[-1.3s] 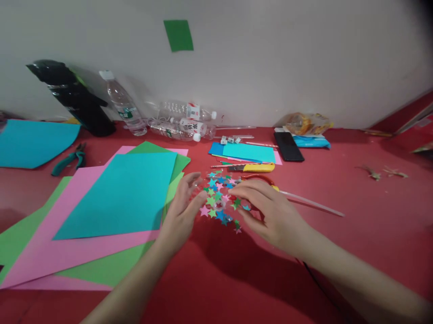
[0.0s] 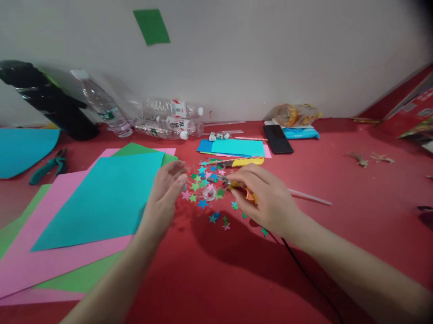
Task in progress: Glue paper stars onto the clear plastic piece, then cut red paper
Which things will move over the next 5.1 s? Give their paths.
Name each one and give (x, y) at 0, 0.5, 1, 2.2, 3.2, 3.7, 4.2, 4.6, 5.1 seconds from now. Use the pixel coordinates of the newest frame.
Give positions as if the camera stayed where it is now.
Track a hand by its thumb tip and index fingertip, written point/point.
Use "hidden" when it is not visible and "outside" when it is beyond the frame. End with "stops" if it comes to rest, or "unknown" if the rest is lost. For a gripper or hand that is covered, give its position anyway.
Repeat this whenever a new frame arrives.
teal paper star: (212, 219) (212, 219) (212, 219) hidden (223, 229) (231, 227) stops
left hand: (183, 173)/(181, 165) (220, 236)/(209, 250) (209, 223)/(207, 211) (200, 229)/(205, 233) (218, 226)/(220, 231) (213, 225)/(217, 229) (212, 219)/(217, 221) (213, 219)/(218, 222) (212, 222)/(217, 226)
right hand: (235, 194)/(226, 190) (242, 218)/(244, 224) (236, 219)/(236, 221) (230, 227)/(232, 231) (227, 215)/(229, 224) (236, 198)/(229, 196) (234, 201)/(224, 193) (235, 200)/(226, 195) (236, 198)/(227, 191)

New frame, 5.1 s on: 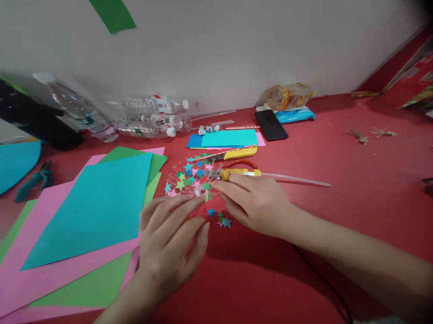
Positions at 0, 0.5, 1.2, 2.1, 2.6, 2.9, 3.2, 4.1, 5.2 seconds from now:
yellow hot glue gun: (244, 174) (244, 174) (244, 174) (244, 174) (244, 174) (244, 174) (244, 174) (244, 174) (262, 162)
pink paper star: (221, 223) (221, 223) (221, 223) (217, 219) (215, 218) (215, 223) (215, 224) (214, 230) (198, 203)
left hand: (201, 223)/(206, 226) (203, 223)/(209, 227) (204, 240)/(204, 244) (207, 226)/(210, 230) (210, 221)/(213, 221) (208, 224)/(211, 230) (209, 224)/(211, 230) (214, 228)/(213, 239) (192, 205)/(196, 217)
right hand: (224, 194)/(216, 187) (224, 198)/(211, 193) (231, 217)/(238, 224) (223, 223)/(226, 223) (225, 217)/(224, 220) (224, 218)/(224, 221) (224, 216)/(224, 220) (222, 223)/(224, 234) (263, 186)/(259, 185)

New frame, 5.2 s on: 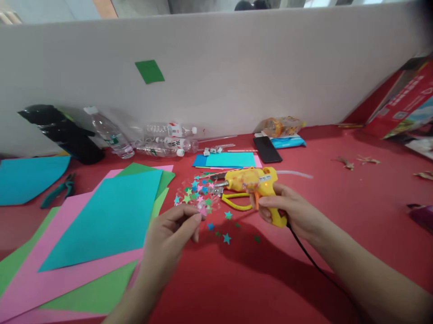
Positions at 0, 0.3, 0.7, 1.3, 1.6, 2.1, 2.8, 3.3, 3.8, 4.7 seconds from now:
yellow hot glue gun: (256, 182) (250, 203) (253, 218) (250, 217) (248, 217) (248, 216) (249, 223) (259, 179) (250, 193) (247, 191)
pink paper star: (202, 212) (197, 216) (194, 216) (195, 218) (196, 219) (196, 219) (196, 218) (205, 222) (221, 231) (230, 209)
left hand: (198, 215)/(200, 225) (192, 220)/(195, 228) (190, 220)/(192, 232) (192, 220)/(192, 233) (191, 221)/(192, 234) (191, 221)/(193, 233) (190, 224)/(196, 232) (202, 228)/(203, 238) (217, 231)/(217, 241) (206, 231)/(214, 226)
right hand: (255, 202)/(254, 202) (245, 229)/(245, 229) (243, 233)/(239, 242) (241, 229)/(249, 246) (240, 229)/(255, 248) (239, 228)/(249, 246) (238, 238)/(234, 238) (254, 191)/(262, 210) (249, 200)/(262, 210) (232, 208)/(234, 215)

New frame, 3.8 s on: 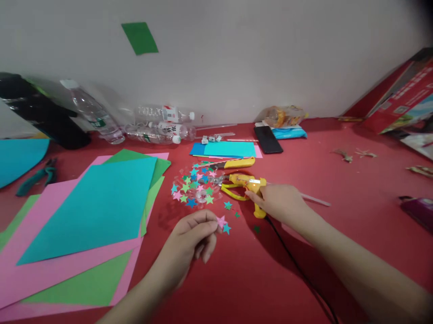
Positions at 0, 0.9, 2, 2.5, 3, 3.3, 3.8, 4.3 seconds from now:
pink paper star: (221, 221) (232, 199) (216, 211) (215, 213) (215, 211) (214, 213) (213, 210) (208, 208)
left hand: (218, 221)/(218, 232) (207, 222)/(215, 217) (207, 218)/(211, 204) (207, 222)/(215, 209) (209, 219)/(215, 212) (209, 217)/(214, 213) (210, 211)/(211, 217) (210, 205)/(204, 213)
right hand: (249, 191)/(262, 200) (234, 198)/(236, 205) (225, 210)/(224, 216) (225, 211)/(224, 218) (225, 205)/(224, 217) (223, 207)/(222, 217) (221, 207)/(218, 212) (223, 207)/(220, 212)

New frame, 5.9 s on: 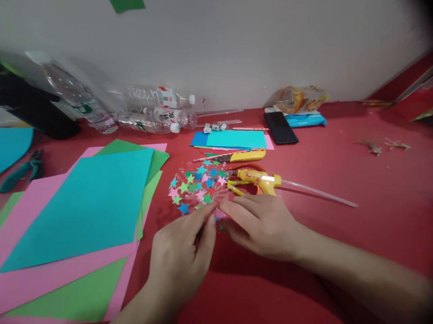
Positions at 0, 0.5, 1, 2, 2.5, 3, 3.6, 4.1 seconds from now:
clear plastic piece decorated with stars: (199, 190) (200, 191) (200, 191) (197, 193) (201, 193) (201, 197) (199, 195) (199, 199)
pink paper star: (220, 212) (220, 214) (219, 213) (199, 220) (200, 221) (200, 224) (200, 222) (199, 226)
left hand: (211, 219)/(218, 207) (199, 220)/(205, 197) unknown
right hand: (229, 216)/(222, 210) (237, 211)/(228, 207) (244, 198)/(225, 188) (250, 198)/(230, 183) (247, 197)/(246, 200) (235, 206)/(239, 209) (235, 218)/(236, 221) (236, 216)/(238, 221)

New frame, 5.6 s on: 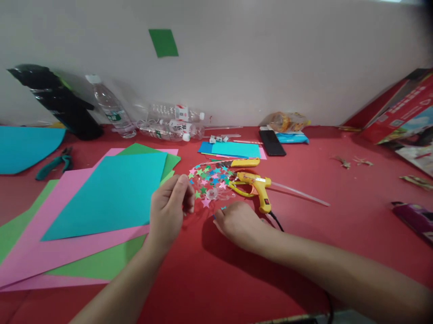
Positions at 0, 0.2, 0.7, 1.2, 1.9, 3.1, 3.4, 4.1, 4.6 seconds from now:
clear plastic piece decorated with stars: (210, 183) (211, 183) (211, 181) (211, 181) (210, 183) (222, 172) stops
yellow hot glue gun: (256, 183) (256, 183) (256, 183) (256, 183) (256, 183) (256, 182) (258, 171) (281, 196) (279, 197)
blue paper star: (214, 217) (213, 217) (213, 215) hidden hidden (226, 186) (229, 181) (223, 186) (223, 187)
left hand: (186, 176)/(191, 196) (186, 177)/(191, 198) (187, 178)/(192, 198) (190, 181)/(194, 201) (192, 182)/(195, 204) (225, 187)/(222, 194) (230, 183)/(226, 190) (221, 189)/(221, 196) (220, 191)/(221, 198)
right hand: (223, 218)/(223, 223) (222, 218)/(223, 222) (219, 215)/(224, 220) (219, 220)/(218, 225) (219, 221)/(220, 223) (255, 190)/(266, 196) (260, 184)/(258, 187) (267, 208)/(262, 214) (264, 207)/(257, 213)

